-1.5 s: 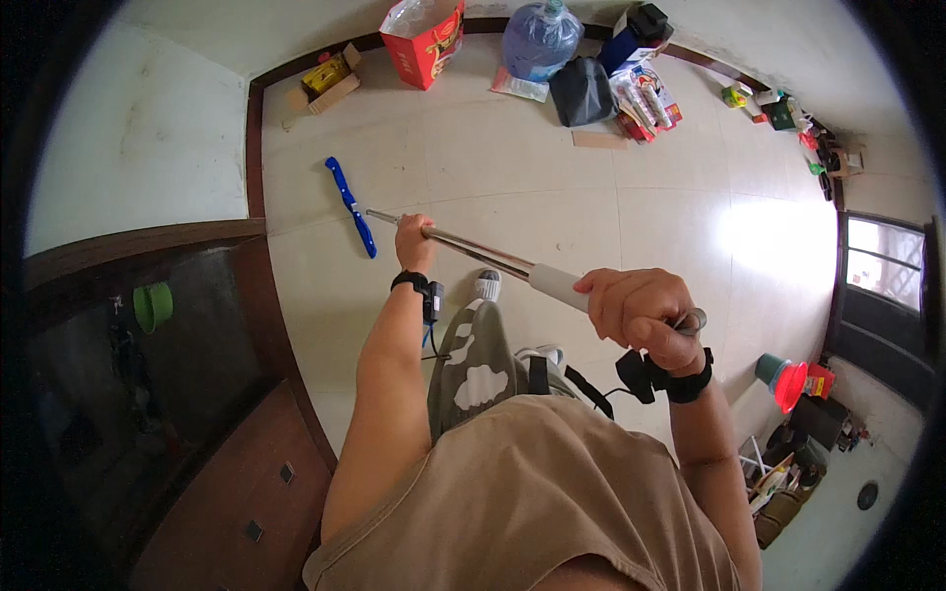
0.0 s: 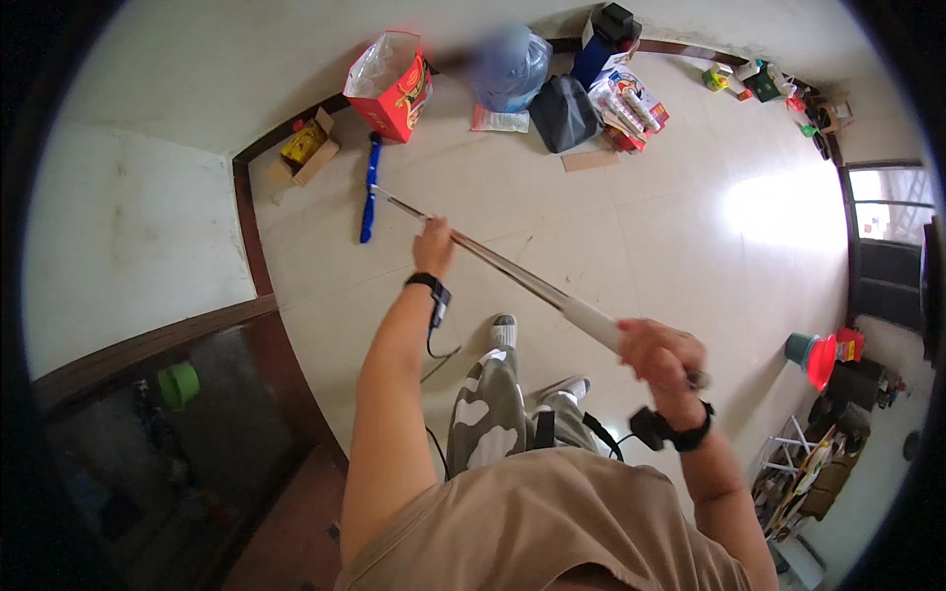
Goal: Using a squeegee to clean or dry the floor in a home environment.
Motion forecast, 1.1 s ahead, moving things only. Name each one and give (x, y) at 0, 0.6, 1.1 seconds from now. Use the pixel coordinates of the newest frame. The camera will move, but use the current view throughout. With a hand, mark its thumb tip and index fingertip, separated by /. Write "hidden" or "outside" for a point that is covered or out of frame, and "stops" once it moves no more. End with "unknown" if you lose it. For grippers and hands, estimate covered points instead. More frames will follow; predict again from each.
blue squeegee with long metal handle: (470, 247) (688, 369) (744, 401)
left hand: (457, 245)/(455, 232) (649, 352)/(653, 346) (699, 356)/(698, 357)
right hand: (681, 356)/(671, 384) (815, 526)/(792, 543) (819, 524)/(803, 527)

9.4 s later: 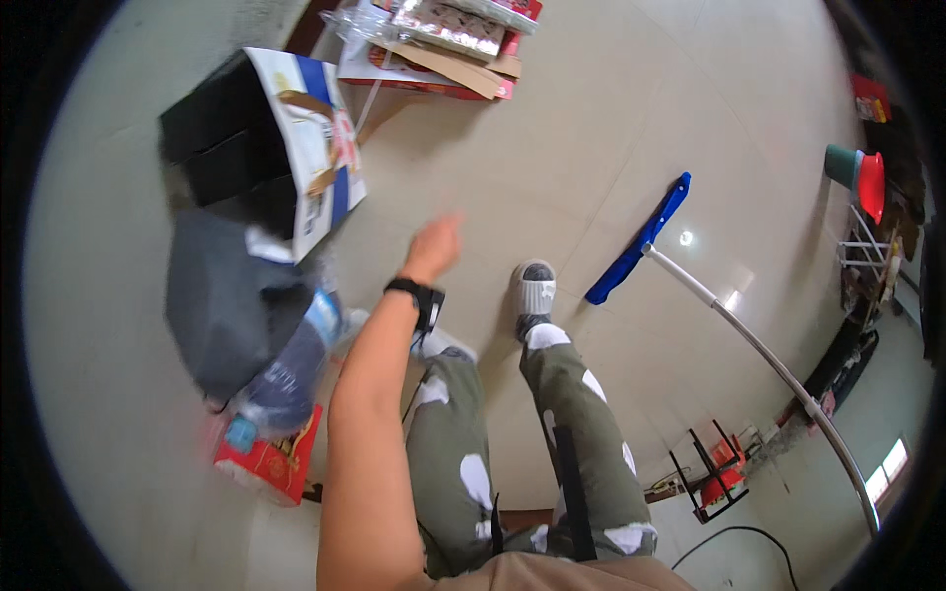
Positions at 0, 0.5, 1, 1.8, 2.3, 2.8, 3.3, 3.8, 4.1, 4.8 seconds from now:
blue squeegee with long metal handle: hidden (786, 494) outside (701, 540) (697, 582) (756, 577) outside outside (725, 544) (821, 431)
small brown cardboard scrap: hidden hidden hidden hidden (675, 288) (620, 223) (453, 155) (380, 135) stops
left hand: (453, 260)/(455, 251) (521, 468)/(529, 436) (683, 484)/(691, 474) (650, 418)/(651, 414) (617, 445)/(624, 439) (715, 451)/(722, 449) (661, 451)/(673, 451) (618, 443)/(623, 438) (640, 399)/(647, 390) (713, 308)/(721, 284)

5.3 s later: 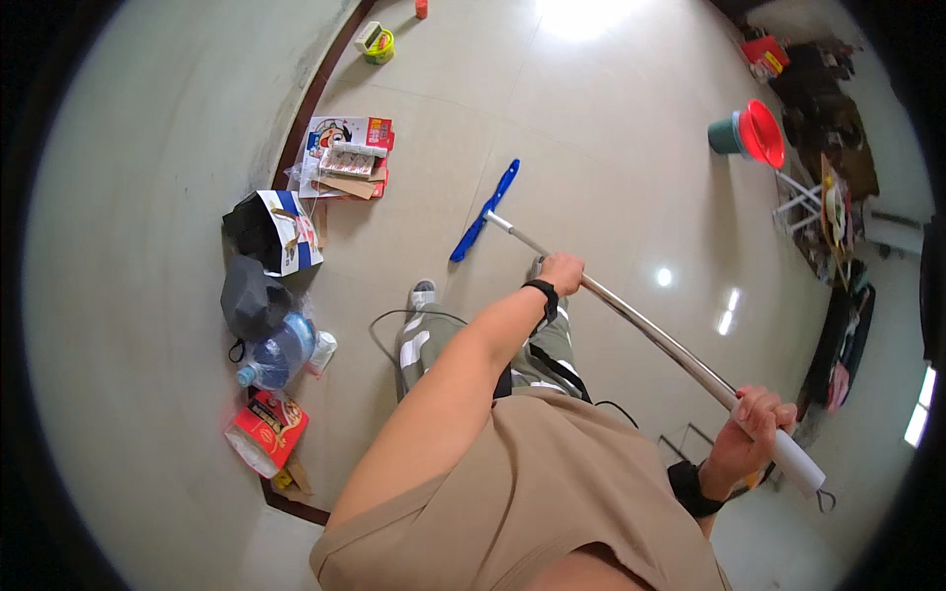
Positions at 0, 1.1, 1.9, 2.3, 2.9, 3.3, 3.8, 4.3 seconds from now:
blue squeegee with long metal handle: (594, 287) (485, 392) (547, 422) (427, 439) (491, 478) (587, 413) (605, 476) (612, 451)
left hand: (569, 282)/(574, 278) (445, 326)/(443, 325) (491, 353)/(489, 354) (402, 384)/(398, 385) (469, 400)/(466, 408) (541, 334)/(539, 345) (551, 422)/(552, 425) (565, 397)/(566, 399)
right hand: (771, 419)/(770, 421) (711, 476)/(703, 450) (791, 490)/(780, 444) (549, 505)/(554, 486) outside (734, 527)/(751, 506) (708, 568)/(681, 555) (705, 505)/(702, 484)

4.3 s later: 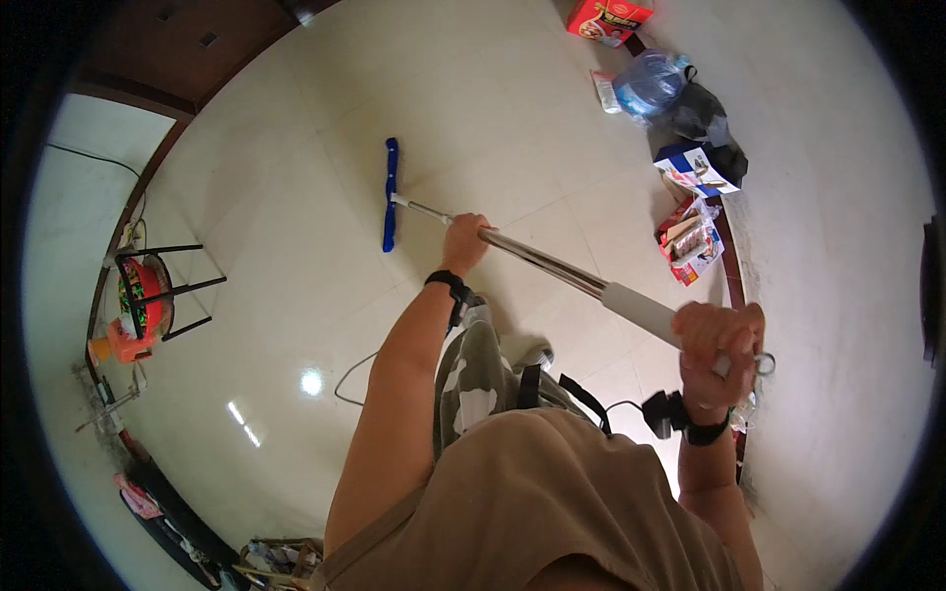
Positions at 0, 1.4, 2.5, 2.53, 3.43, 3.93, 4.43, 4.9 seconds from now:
blue squeegee with long metal handle: (504, 245) (500, 425) (517, 471) (531, 470) (403, 538) (489, 499) (592, 504) (463, 543)
left hand: (497, 237)/(493, 235) (504, 378)/(502, 373) (522, 418)/(521, 415) (537, 419)/(536, 415) (397, 495)/(396, 494) (509, 450)/(510, 446) (601, 458)/(600, 453) (449, 506)/(448, 506)
right hand: (757, 343)/(737, 349) (708, 558)/(709, 546) (682, 553)/(683, 551) (700, 557)/(699, 553) outside (653, 585)/(647, 585) outside/(731, 590) outside/(533, 584)

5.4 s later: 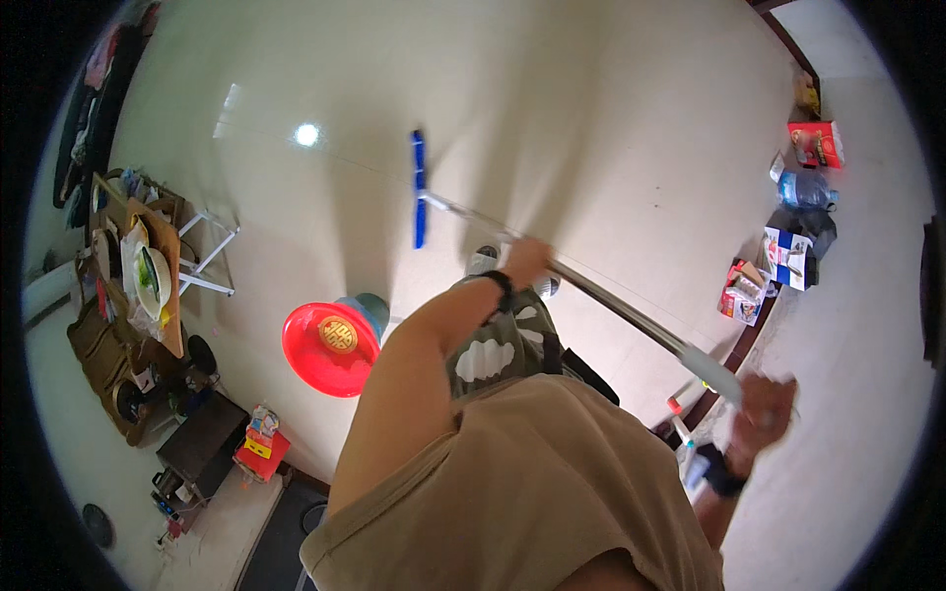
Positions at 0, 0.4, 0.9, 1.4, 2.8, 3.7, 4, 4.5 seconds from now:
blue squeegee with long metal handle: (559, 269) (687, 326) (688, 200) (530, 27) (615, 384) (727, 245) (661, 333) (566, 403)
left hand: (561, 271)/(560, 270) (663, 313)/(665, 313) (630, 183)/(637, 174) (484, 64)/(485, 60) (588, 371)/(585, 370) (685, 233)/(687, 228) (622, 312)/(622, 314) (544, 368)/(540, 369)
right hand: (795, 418)/(779, 430) (811, 527)/(800, 521) (878, 446)/(874, 427) (728, 8)/(729, 37) outside/(564, 587) (743, 382)/(736, 373) (602, 509)/(592, 495) (464, 562)/(446, 556)

